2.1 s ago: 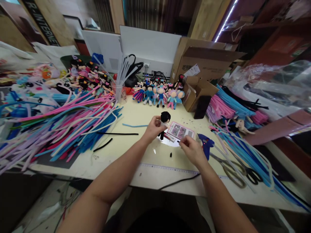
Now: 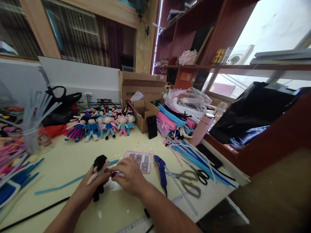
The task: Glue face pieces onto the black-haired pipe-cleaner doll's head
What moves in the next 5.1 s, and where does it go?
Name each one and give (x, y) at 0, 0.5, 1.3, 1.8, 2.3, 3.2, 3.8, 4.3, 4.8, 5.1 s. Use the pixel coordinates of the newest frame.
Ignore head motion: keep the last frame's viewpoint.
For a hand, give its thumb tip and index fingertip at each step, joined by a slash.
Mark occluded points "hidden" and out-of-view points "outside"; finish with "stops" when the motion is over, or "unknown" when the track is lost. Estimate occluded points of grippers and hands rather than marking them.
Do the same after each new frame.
black-haired pipe-cleaner doll: (99, 175) (99, 179) (113, 172) (115, 171) stops
left hand: (110, 171)/(107, 166) (112, 177)/(109, 173) (117, 179)/(115, 164) (118, 180)/(117, 165) (117, 181)/(117, 165) stops
right hand: (111, 178)/(108, 171) (111, 179)/(111, 178) (120, 168)/(119, 164) (119, 169)/(117, 163) (119, 168)/(119, 164) (122, 166)/(117, 164) (121, 167)/(120, 166) (124, 164)/(123, 165) (121, 167)/(121, 165) (120, 168)/(120, 165)

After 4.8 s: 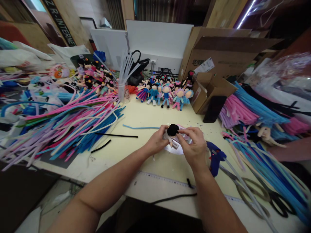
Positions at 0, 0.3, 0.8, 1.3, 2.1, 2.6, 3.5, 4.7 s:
right hand: (179, 134)/(179, 132) (178, 134)/(178, 132) (179, 134)/(177, 131) (181, 133)/(178, 131) (183, 132)/(180, 130) (182, 133)/(181, 133) (185, 130)/(182, 129) (191, 127)/(188, 127)

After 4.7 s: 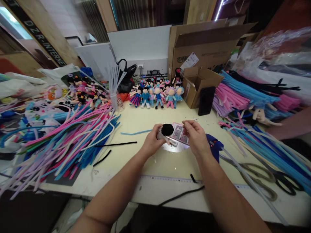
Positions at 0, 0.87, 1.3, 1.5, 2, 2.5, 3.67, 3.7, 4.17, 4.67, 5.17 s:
black-haired pipe-cleaner doll: (166, 133) (162, 134) (161, 131) (160, 132) (161, 135) (165, 139) (161, 138) (161, 137) (156, 132) stops
blue hot glue gun: (215, 146) (215, 146) (215, 146) (215, 146) (215, 146) (215, 146) (215, 147) (216, 147) (199, 125) (194, 128) (188, 131)
short black pipe-cleaner piece: (193, 178) (193, 178) (193, 178) (193, 178) (183, 163) (173, 148) hidden hidden hidden hidden hidden
left hand: (167, 140)/(165, 127) (163, 131)/(168, 131) (162, 130)/(165, 131) (163, 132)/(165, 132) (162, 138)/(165, 132) (164, 138)/(170, 134) (159, 140)/(165, 137) (159, 139)/(165, 137) (153, 130)/(160, 132) (156, 131)/(162, 133) (157, 131)/(162, 134)
right hand: (184, 123)/(182, 124) (182, 127)/(177, 125) (181, 144)/(179, 147) (191, 168)/(192, 171) (187, 159)/(187, 162) (173, 148)/(178, 148) (207, 146)/(210, 150) (207, 145)/(210, 149) (192, 128)/(188, 131) unknown

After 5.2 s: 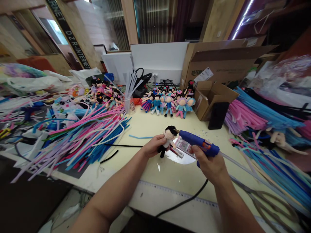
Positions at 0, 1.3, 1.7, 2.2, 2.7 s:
blue hot glue gun: (200, 144) (199, 145) (199, 144) (199, 144) (219, 161)
right hand: (192, 144)/(189, 145) (191, 145)/(189, 143) (191, 145)/(189, 142) (191, 145)/(189, 144) (216, 162)/(214, 159)

